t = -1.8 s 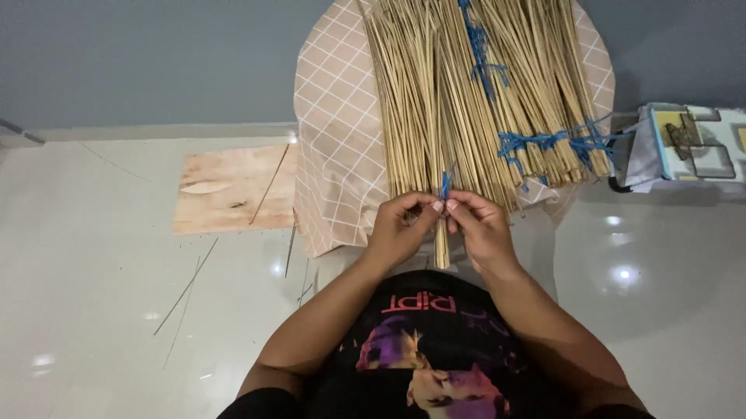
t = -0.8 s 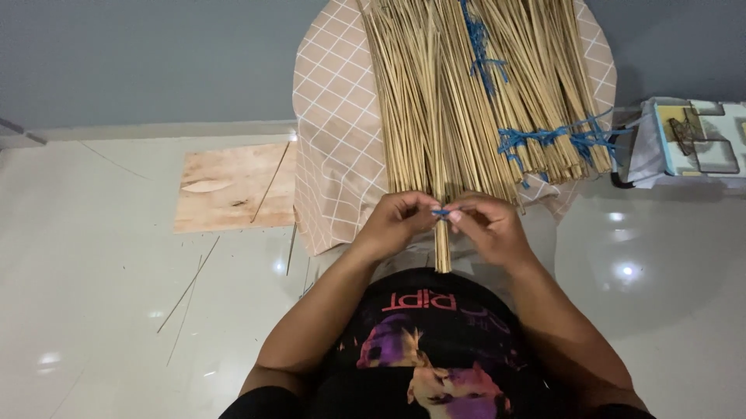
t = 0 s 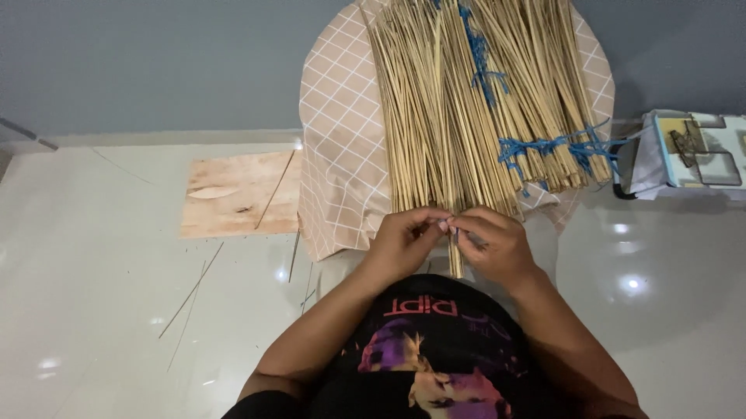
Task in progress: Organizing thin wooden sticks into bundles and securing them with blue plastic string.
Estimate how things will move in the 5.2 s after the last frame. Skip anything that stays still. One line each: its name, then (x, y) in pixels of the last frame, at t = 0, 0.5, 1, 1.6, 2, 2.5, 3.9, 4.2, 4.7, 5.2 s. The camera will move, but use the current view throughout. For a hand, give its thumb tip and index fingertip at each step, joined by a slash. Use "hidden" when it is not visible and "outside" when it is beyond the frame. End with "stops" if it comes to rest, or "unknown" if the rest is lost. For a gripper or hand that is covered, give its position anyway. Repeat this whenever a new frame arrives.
bundle of thin wooden sticks: (446, 151) (443, 151) (438, 151) (451, 143) (485, 98) (579, 81) (551, 84) (562, 92) stops
blue plastic string: (451, 229) (448, 226) (443, 219) (457, 228) (534, 199) (591, 146) (556, 142) (568, 139) stops
bundle of thin wooden sticks: hidden hidden hidden hidden hidden hidden hidden hidden (367, 122) (359, 99)
left hand: (446, 227)/(454, 219) (443, 225)/(425, 181) (417, 209)/(405, 179) (454, 232)/(456, 209) (409, 215)/(406, 197) (389, 216)/(382, 207) (385, 214)/(384, 204) (383, 214)/(380, 204) (366, 208)/(373, 209) (362, 198)/(365, 196)
right hand: (463, 226)/(449, 224) (466, 229)/(450, 227) (485, 238)/(485, 237) (455, 262)/(461, 216) (558, 231)/(571, 184) (605, 162)/(604, 147) (567, 154)/(567, 149) (584, 167)/(589, 149) (624, 203)/(635, 185) (610, 214)/(614, 200)

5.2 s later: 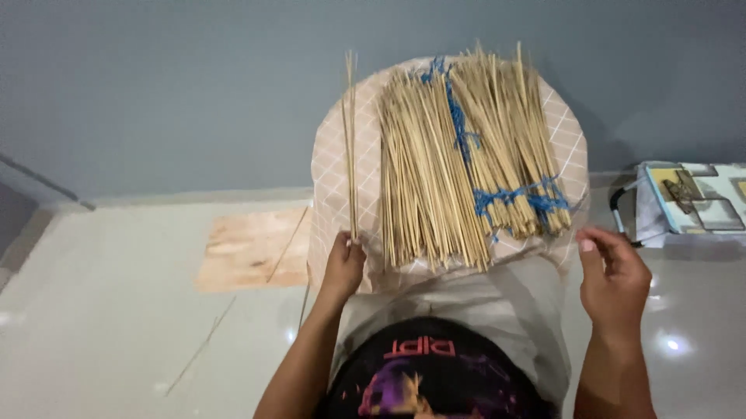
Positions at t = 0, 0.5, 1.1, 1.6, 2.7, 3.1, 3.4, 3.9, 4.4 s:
bundle of thin wooden sticks: (351, 151) (329, 137) (421, 126) (411, 154) (439, 138) (450, 145) (467, 140) (456, 145) (454, 150)
left hand: (357, 240)/(360, 238) (360, 244)/(365, 237) (411, 240)/(421, 243) (405, 242)/(414, 247) (405, 243)/(414, 246) (411, 251)/(419, 251) (391, 244)/(407, 250) (407, 248)/(418, 245) (420, 263)/(413, 265)
right hand: (585, 246)/(586, 233) (479, 264)/(475, 255) (409, 226)/(407, 237) (414, 228)/(413, 239) (447, 215)/(435, 214) (417, 220)/(417, 229) (436, 212)/(430, 220) (439, 218)/(426, 219) (444, 207)/(433, 210)

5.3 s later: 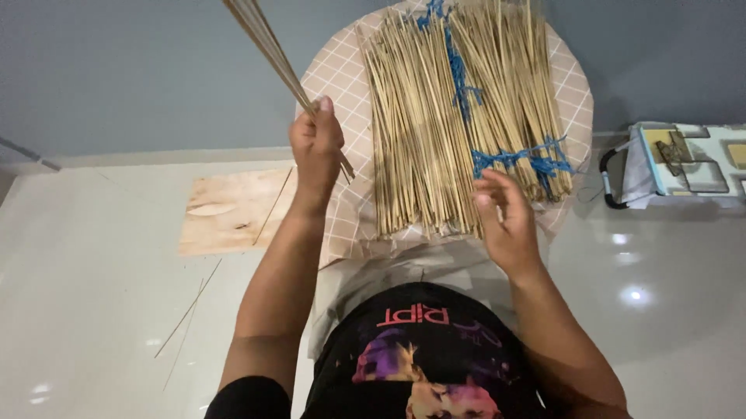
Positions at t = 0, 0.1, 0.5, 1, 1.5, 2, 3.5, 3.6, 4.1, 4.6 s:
bundle of thin wooden sticks: (280, 64) (308, 69) (312, 101) (489, 108) (530, 95) (534, 77) (532, 87) (532, 82) (502, 95) (505, 105)
single thin wooden stick: hidden hidden hidden hidden hidden (374, 155) (344, 104) (357, 101) (487, 113) (478, 111)
left hand: (321, 99)/(335, 134) (348, 116)/(353, 146) (402, 158)/(411, 191) (396, 181)/(402, 183) (384, 197)/(370, 189) (376, 196)/(366, 196) (341, 157)/(337, 156) (352, 155)/(348, 152) (423, 202)/(429, 198) (433, 207)/(432, 199)
right hand: (481, 198)/(485, 171) (494, 200)/(493, 177) (436, 224)/(424, 214) (464, 201)/(454, 210) (491, 198)/(479, 206) (490, 198)/(478, 206) (491, 198)/(479, 206) (490, 196)/(479, 203) (446, 181)/(435, 181) (450, 181)/(441, 181)

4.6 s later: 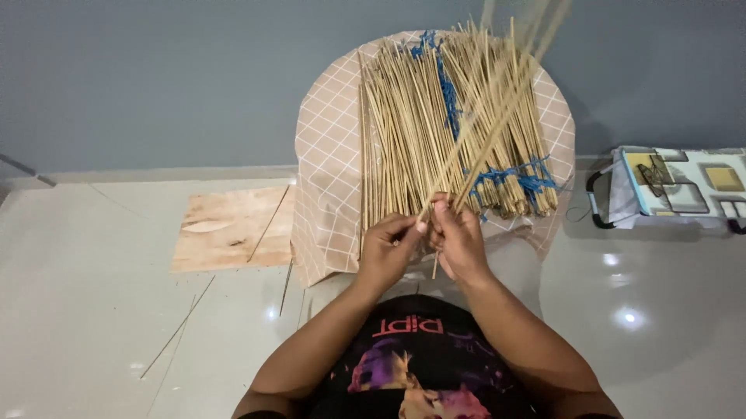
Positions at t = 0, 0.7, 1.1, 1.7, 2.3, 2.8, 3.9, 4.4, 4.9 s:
bundle of thin wooden sticks: (490, 128) (475, 127) (460, 123) (494, 120) (457, 138) (473, 134) (528, 79) (498, 100) (464, 109)
left hand: (425, 226)/(423, 218) (423, 203)/(411, 176) (412, 207)/(421, 201) (341, 120)/(348, 124) (284, 79)/(261, 45) (395, 187)/(424, 181) (370, 243)/(374, 253) (362, 235)/(365, 242) (401, 229)/(401, 229)
right hand: (440, 201)/(432, 200) (426, 217)/(426, 235) (423, 223)/(414, 229) (446, 234)/(438, 219) (459, 267)/(442, 252) (420, 246)/(416, 246) (474, 161)/(461, 189) (462, 174)/(451, 195) (419, 202)/(412, 200)

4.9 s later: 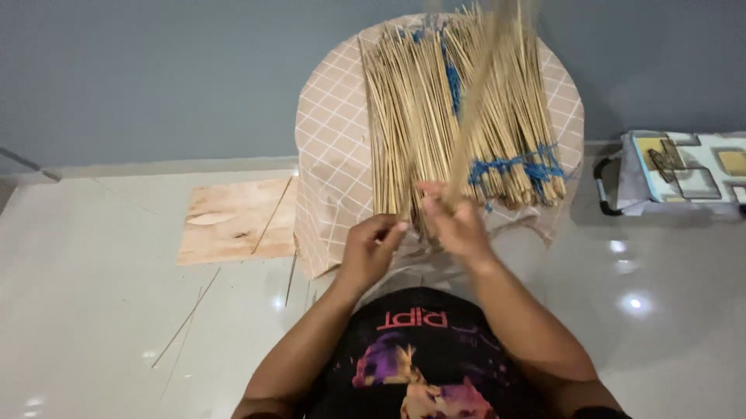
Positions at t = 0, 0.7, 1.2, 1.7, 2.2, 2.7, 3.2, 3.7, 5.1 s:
bundle of thin wooden sticks: (473, 105) (513, 118) (560, 77) (543, 85) (456, 112) (530, 101) (334, 88) (341, 80) (218, 183)
left hand: (407, 226)/(407, 226) (434, 238)/(433, 237) (372, 221)/(369, 229) (368, 232)/(373, 243) (429, 243)/(425, 237) (417, 239)/(417, 231) (401, 147)/(401, 194) (365, 133)/(362, 165) (353, 203)/(368, 240)
right hand: (426, 199)/(418, 197) (447, 200)/(436, 210) (487, 160)/(479, 186) (495, 141)/(487, 164) (419, 190)/(420, 208) (467, 171)/(469, 190) (385, 241)/(386, 214) (444, 235)/(456, 196) (424, 220)/(403, 227)

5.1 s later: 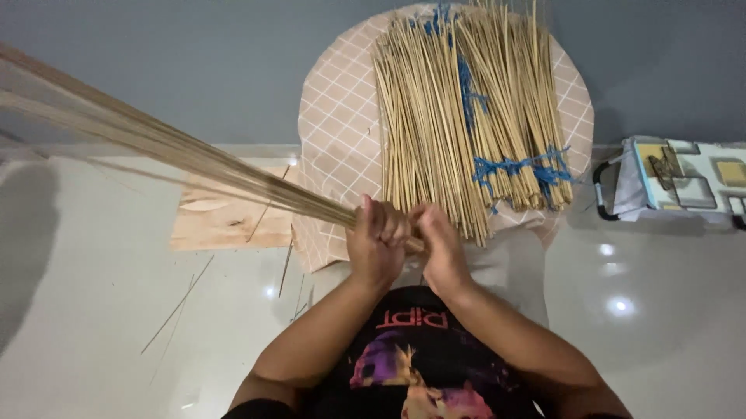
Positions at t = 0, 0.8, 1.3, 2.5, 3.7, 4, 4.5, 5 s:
bundle of thin wooden sticks: (216, 169) (298, 209) (313, 269) (309, 277) (333, 234) (345, 244) (335, 253) (349, 279)
blue plastic string: hidden hidden hidden (511, 64) (433, 195) (407, 217) (418, 226) (433, 268)
left hand: (357, 195)/(371, 233) (453, 258)/(449, 237) (421, 268)/(406, 260) (387, 235)/(377, 253) (389, 173)/(409, 146) (426, 207)/(440, 197) (414, 225)/(416, 217) (431, 271)/(430, 253)
right hand: (430, 215)/(406, 220) (415, 258)/(406, 258) (422, 258)/(429, 256) (540, 42)/(545, 31) (503, 226)/(496, 217) (525, 230)/(507, 190) (450, 259)/(435, 246) (447, 250)/(424, 245)

